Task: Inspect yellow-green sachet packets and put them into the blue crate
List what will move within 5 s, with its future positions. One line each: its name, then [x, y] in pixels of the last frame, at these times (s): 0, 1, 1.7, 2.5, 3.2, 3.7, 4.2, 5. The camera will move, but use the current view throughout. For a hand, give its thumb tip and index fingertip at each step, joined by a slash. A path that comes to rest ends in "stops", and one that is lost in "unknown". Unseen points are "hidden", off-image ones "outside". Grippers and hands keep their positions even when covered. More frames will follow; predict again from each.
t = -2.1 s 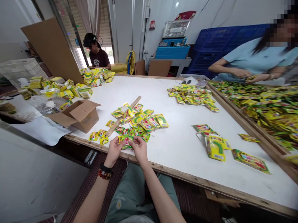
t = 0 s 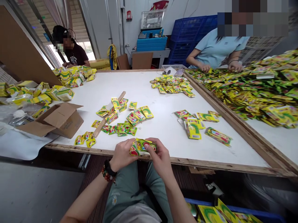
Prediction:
small yellow sachet: [88, 136] [88, 136] [88, 136] [88, 136] [88, 136] [88, 137] [82, 134] [146, 141]
small green sachet: [106, 129] [106, 129] [106, 129] [106, 129] [106, 129] [106, 129] [104, 132] [151, 145]
left hand: [138, 155]/[138, 142] [144, 155]/[138, 141] [144, 154]/[136, 140] [143, 154]/[137, 144] [143, 153]/[139, 144] [91, 140]/[92, 134] [85, 135]/[87, 135] [134, 125]/[133, 115]
right hand: [146, 144]/[145, 142] [142, 138]/[140, 138] [143, 142]/[140, 144] [137, 146]/[140, 134] [133, 152]/[129, 143] [148, 161]/[145, 156] [105, 133]/[101, 133] [149, 139]/[150, 139]

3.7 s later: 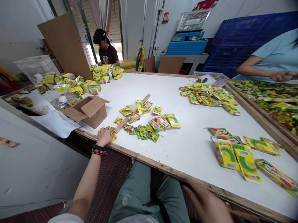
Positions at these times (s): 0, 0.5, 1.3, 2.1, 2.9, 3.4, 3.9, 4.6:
small yellow sachet: [111, 131] [107, 127] [177, 153] [189, 149] hidden hidden hidden hidden
small green sachet: [127, 128] [126, 130] [177, 157] [184, 145] [167, 156] [160, 148] hidden hidden
yellow-green packet box: [156, 125] [156, 125] [159, 124] [166, 148] [165, 160] [156, 155] [157, 155] [159, 155]
left hand: [113, 134]/[114, 129] [109, 128]/[110, 128] [159, 131]/[160, 120] [165, 154]/[170, 142] [169, 161]/[171, 151] [163, 156]/[158, 145] [164, 155]/[157, 141] [162, 159]/[156, 144]
right hand: [173, 175]/[168, 168] [127, 131]/[123, 130] [178, 152]/[177, 151] [190, 146]/[187, 142] [173, 149]/[168, 144] [168, 151]/[164, 139] [165, 151]/[166, 137] [159, 150]/[157, 142]

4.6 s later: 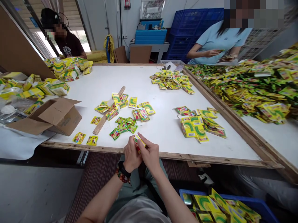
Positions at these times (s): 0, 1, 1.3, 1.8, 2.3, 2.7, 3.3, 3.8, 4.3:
small yellow sachet: [92, 140] [92, 140] [91, 138] [133, 139] [165, 143] [175, 137] hidden hidden hidden
small green sachet: [132, 128] [132, 128] [131, 124] [137, 142] [167, 145] [176, 136] [160, 144] [147, 138] hidden
yellow-green packet box: [144, 115] [144, 115] [144, 115] [144, 115] [144, 113] [156, 142] [152, 148] [143, 146] [147, 153]
left hand: [142, 146]/[135, 135] [94, 137]/[88, 136] [97, 137]/[92, 138] [131, 137]/[132, 136] [150, 114]/[142, 108] [156, 144]/[158, 135] [152, 149]/[154, 133] [149, 148]/[142, 135] [151, 153]/[146, 141]

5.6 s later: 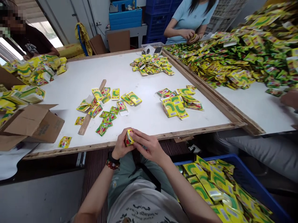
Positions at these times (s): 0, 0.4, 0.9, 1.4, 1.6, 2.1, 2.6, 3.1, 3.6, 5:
yellow-green packet box: [129, 138] [127, 140] [125, 137] [126, 134] [129, 134] [176, 173] [197, 198] hidden hidden hidden
left hand: [137, 145]/[134, 131] [134, 148]/[137, 133] [136, 142]/[131, 130] [133, 138]/[130, 130] [135, 140]/[129, 130] [165, 169]/[163, 161] [194, 180]/[196, 173] [214, 182]/[216, 168] outside [204, 181]/[212, 175]
right hand: [136, 144]/[129, 135] [135, 144]/[129, 141] [131, 143]/[128, 136] [130, 141]/[125, 135] [130, 140]/[125, 136] [172, 165]/[167, 157] [191, 199]/[195, 186] outside outside outside

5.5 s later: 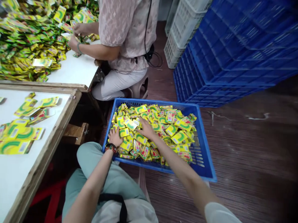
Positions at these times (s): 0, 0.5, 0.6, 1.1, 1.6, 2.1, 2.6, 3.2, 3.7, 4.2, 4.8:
yellow-green packet box: [132, 125] [144, 125] [168, 132] [183, 142] [183, 142] hidden hidden hidden hidden hidden hidden
yellow-green packet box: hidden hidden hidden hidden hidden [125, 147] [164, 158] [195, 164] hidden hidden hidden
left hand: [122, 137]/[119, 127] [123, 134]/[125, 124] [125, 134]/[128, 126] [161, 155]/[167, 153] [112, 154]/[115, 148] [122, 140]/[126, 139] [161, 153]/[161, 151] [130, 156]/[128, 137] [132, 152]/[129, 135] [132, 149]/[128, 134] [118, 120]/[115, 117]
right hand: [139, 128]/[142, 117] [145, 131]/[148, 120] [162, 135]/[171, 127] [167, 151]/[169, 141] [138, 147]/[138, 135] [179, 148]/[191, 144] [164, 163]/[165, 151] [169, 150]/[176, 144] unknown

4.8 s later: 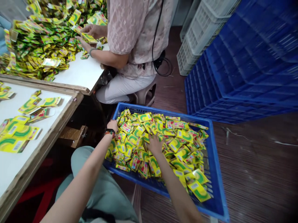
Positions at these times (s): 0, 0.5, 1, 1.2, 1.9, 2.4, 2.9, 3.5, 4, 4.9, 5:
left hand: [118, 125]/[116, 122] [140, 121]/[142, 119] [127, 142]/[121, 132] [133, 147]/[128, 134] [129, 137]/[129, 127] [136, 141]/[141, 134] [127, 138]/[128, 129] [128, 139]/[126, 128] [127, 139]/[124, 129] [142, 170]/[144, 151] [140, 160]/[137, 143]
right hand: [147, 143]/[147, 135] [180, 132]/[179, 124] [147, 138]/[151, 131] [148, 138]/[152, 131] [158, 133]/[161, 132] [185, 129]/[190, 125] [195, 126]/[201, 120] [191, 133]/[193, 130] [179, 143]/[188, 140] [168, 152]/[179, 144] [166, 148]/[175, 140]

